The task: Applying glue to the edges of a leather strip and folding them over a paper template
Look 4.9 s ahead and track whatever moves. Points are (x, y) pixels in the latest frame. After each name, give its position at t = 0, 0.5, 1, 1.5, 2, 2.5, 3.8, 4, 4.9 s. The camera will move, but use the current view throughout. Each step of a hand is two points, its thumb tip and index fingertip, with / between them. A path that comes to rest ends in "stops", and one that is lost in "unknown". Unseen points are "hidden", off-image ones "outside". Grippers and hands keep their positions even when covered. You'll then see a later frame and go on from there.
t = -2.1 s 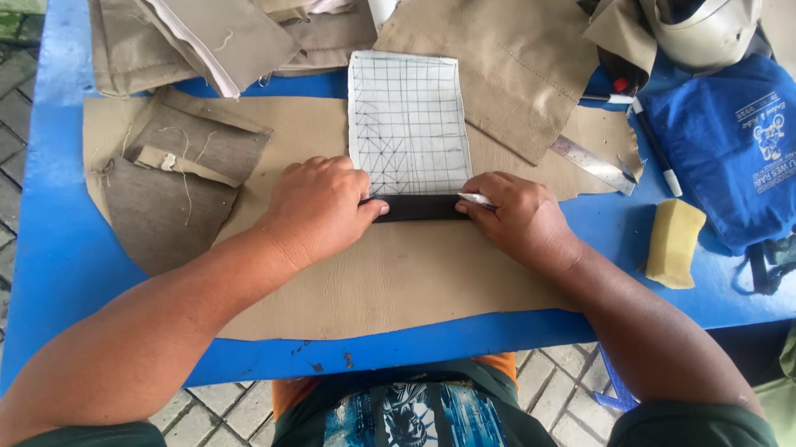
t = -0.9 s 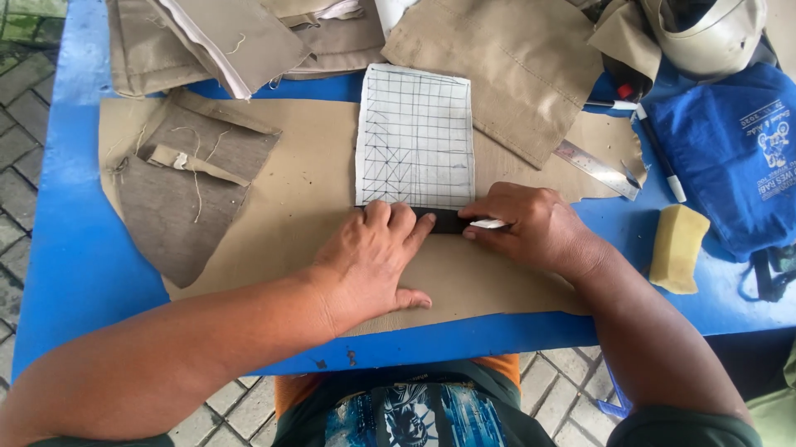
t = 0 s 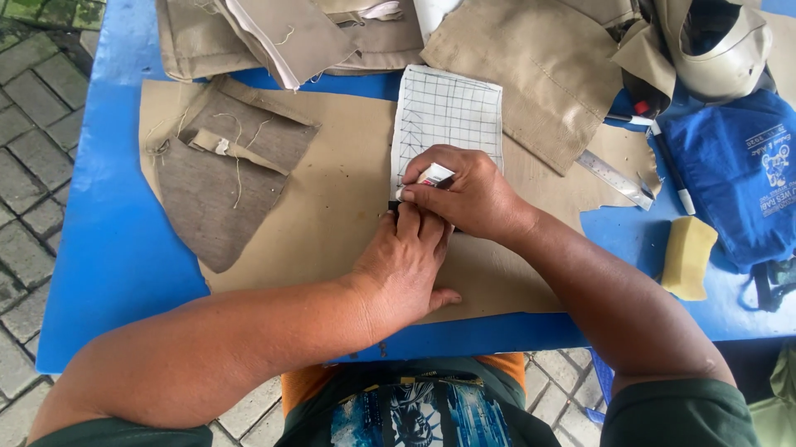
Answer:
black leather strip with white gridded backing: (450, 132) (450, 147) (448, 141) (447, 138) (448, 137) (448, 108) (448, 136) (448, 131) (442, 157)
small white glue tube: (433, 178) (551, 185) (514, 208) (484, 194) (516, 155) (422, 142) (504, 197) (506, 192) (508, 184)
left hand: (455, 298)/(445, 216) (444, 280)/(436, 217) (410, 212)/(403, 206) (415, 173)/(410, 169) (447, 272)/(436, 200) (449, 285)/(438, 198) (415, 208)/(410, 189) (407, 190)/(403, 182) (409, 199)/(408, 178)
right hand: (403, 196)/(406, 181) (513, 195)/(513, 182) (491, 206)/(495, 207) (489, 192)/(483, 183) (493, 158)/(512, 155) (400, 155)/(402, 142) (481, 202)/(485, 190) (486, 192)/(486, 183) (486, 192)/(486, 173)

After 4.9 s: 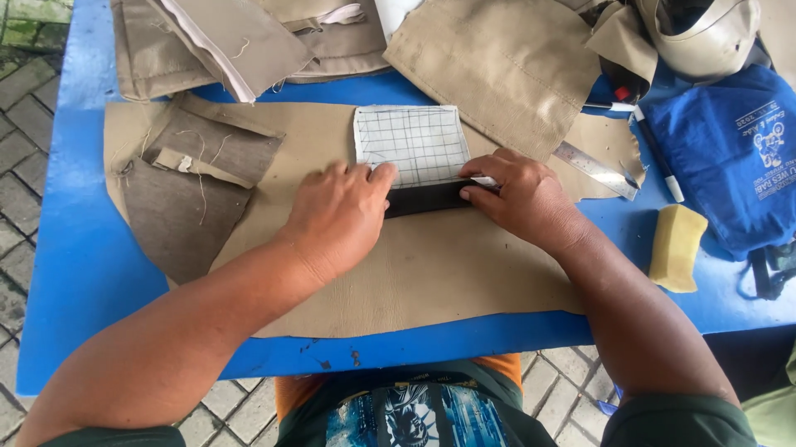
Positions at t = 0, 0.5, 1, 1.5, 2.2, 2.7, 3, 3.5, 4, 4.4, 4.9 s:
black leather strip with white gridded backing: (414, 159) (415, 154) (389, 128) (413, 158) (412, 148) (408, 143) (406, 144) (373, 147) (413, 142) (411, 140) (420, 159)
small white glue tube: (484, 183) (520, 142) (386, 155) (478, 149) (485, 176) (466, 156) (450, 128) (384, 123) (508, 123) (468, 157) (465, 153)
left hand: (383, 203)/(380, 182) (439, 289)/(430, 211) (442, 304)/(430, 220) (440, 304)/(429, 221) (390, 197)/(390, 186) (431, 238)/(419, 186) (431, 256)/(416, 187) (432, 257)/(415, 190) (424, 245)/(420, 184) (397, 190)/(393, 169) (386, 167)/(386, 145)
right hand: (462, 192)/(461, 172) (500, 155)/(495, 144) (368, 170)/(367, 157) (459, 160)/(459, 149) (460, 182)/(459, 171) (458, 162)/(458, 151) (438, 134)/(423, 122) (378, 134)/(374, 118) (493, 116)/(493, 109) (451, 174)/(444, 154) (456, 169)/(453, 149)

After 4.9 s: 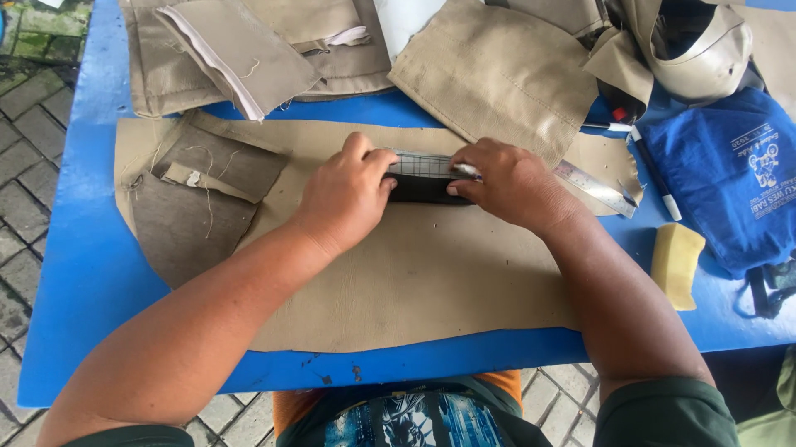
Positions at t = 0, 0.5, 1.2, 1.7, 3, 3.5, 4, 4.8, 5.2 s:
black leather strip with white gridded backing: (422, 176) (421, 176) (421, 175) (423, 171) (434, 158) (438, 181) (453, 177) (432, 173) (426, 181)
small white glue tube: (465, 171) (488, 130) (482, 147) (460, 170) (501, 139) (485, 141) (536, 100) (468, 192) (431, 243)
left hand: (389, 184)/(389, 163) (429, 263)/(410, 192) (425, 248)/(408, 196) (396, 179)/(400, 184) (402, 157)/(396, 113) (423, 171)/(390, 184) (431, 289)/(422, 268) (411, 284)/(436, 214) (391, 276)/(422, 202)
right hand: (456, 187)/(454, 167) (454, 136)/(457, 131) (465, 166)/(461, 159) (443, 186)/(451, 174) (464, 170)/(474, 139) (467, 155)/(471, 142) (510, 102)/(521, 90) (435, 241)/(429, 243) (436, 267)/(444, 250)

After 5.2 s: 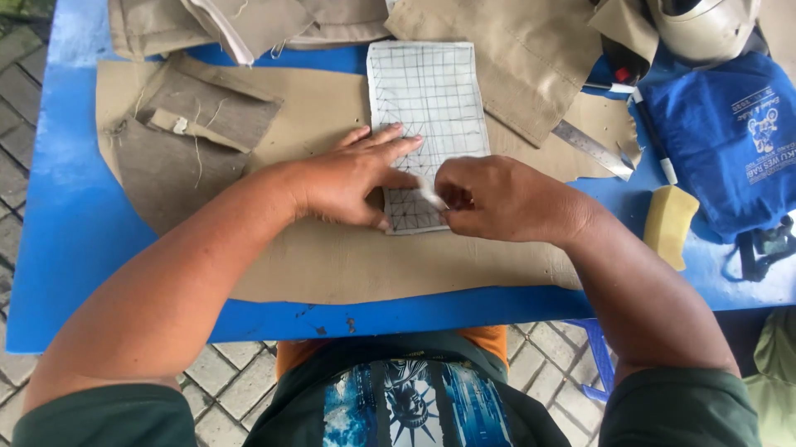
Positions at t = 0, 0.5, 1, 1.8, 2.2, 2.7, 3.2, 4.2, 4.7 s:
black leather strip with white gridded backing: (428, 134) (432, 133) (430, 134) (438, 133) (432, 119) (432, 121) (430, 117) (423, 138) (426, 124)
small white glue tube: (432, 196) (408, 217) (469, 201) (527, 202) (517, 162) (500, 161) (497, 199) (451, 160) (388, 167)
left hand: (390, 231)/(423, 157) (386, 227)/(417, 196) (389, 229)/(419, 182) (405, 259)/(400, 214) (389, 178)/(393, 168) (390, 181)/(402, 157) (413, 209)/(402, 202) (441, 320)/(431, 216) (440, 320)/(430, 215)
right hand: (437, 221)/(444, 204) (412, 230)/(399, 209) (469, 217)/(454, 191) (512, 214)/(503, 196) (502, 177)/(513, 172) (489, 178)/(502, 166) (494, 197)/(483, 178) (440, 183)/(431, 157) (381, 183)/(374, 161)

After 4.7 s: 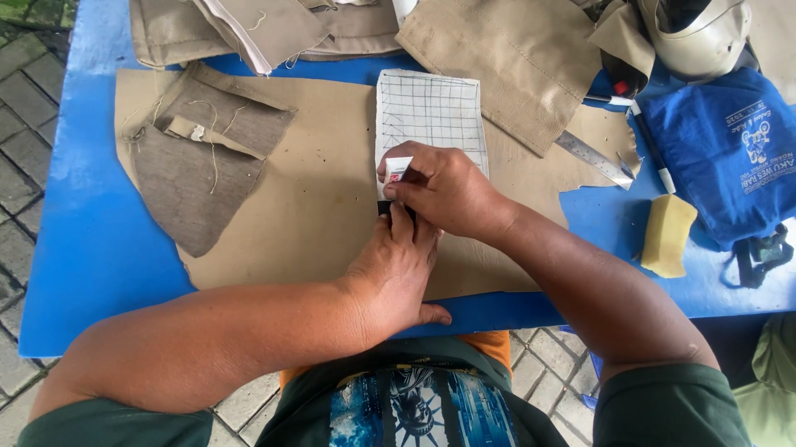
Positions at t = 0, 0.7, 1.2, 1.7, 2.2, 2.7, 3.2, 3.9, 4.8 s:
black leather strip with white gridded backing: (430, 133) (432, 146) (431, 135) (430, 137) (430, 135) (417, 131) (408, 133) (431, 132) (429, 122)
small white glue tube: (396, 174) (506, 206) (501, 174) (493, 172) (488, 172) (444, 141) (423, 136) (500, 180) (479, 149)
left hand: (445, 325)/(434, 222) (453, 283)/(442, 214) (393, 183)/(399, 160) (390, 180)/(386, 164) (464, 279)/(456, 196) (454, 288)/(446, 201) (451, 288)/(446, 204) (447, 247)/(441, 190) (411, 163)/(411, 159)
right hand: (389, 190)/(382, 168) (481, 226)/(475, 202) (483, 184)/(481, 168) (475, 183)/(475, 164) (477, 184)/(477, 167) (425, 158)/(415, 133) (417, 158)/(411, 127) (475, 202)/(478, 177) (475, 154)/(475, 145)

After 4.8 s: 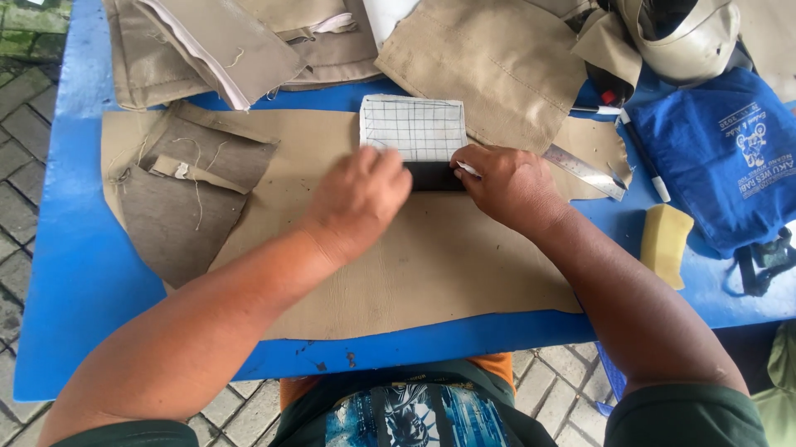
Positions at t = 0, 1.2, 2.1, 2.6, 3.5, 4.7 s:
black leather strip with white gridded backing: (414, 144) (378, 156) (415, 140) (419, 159) (382, 167) (420, 154)
small white glue tube: (466, 168) (382, 126) (476, 169) (470, 162) (377, 130) (473, 169)
left hand: (398, 185)/(398, 182) (428, 252)/(414, 185) (386, 194)/(384, 169) (389, 165)/(383, 160) (437, 265)/(426, 195) (392, 186)/(394, 166)
right hand: (462, 173)/(461, 164) (367, 142)/(365, 123) (459, 179)/(456, 165) (458, 175)/(458, 160) (372, 126)/(370, 107) (458, 175)/(456, 164)

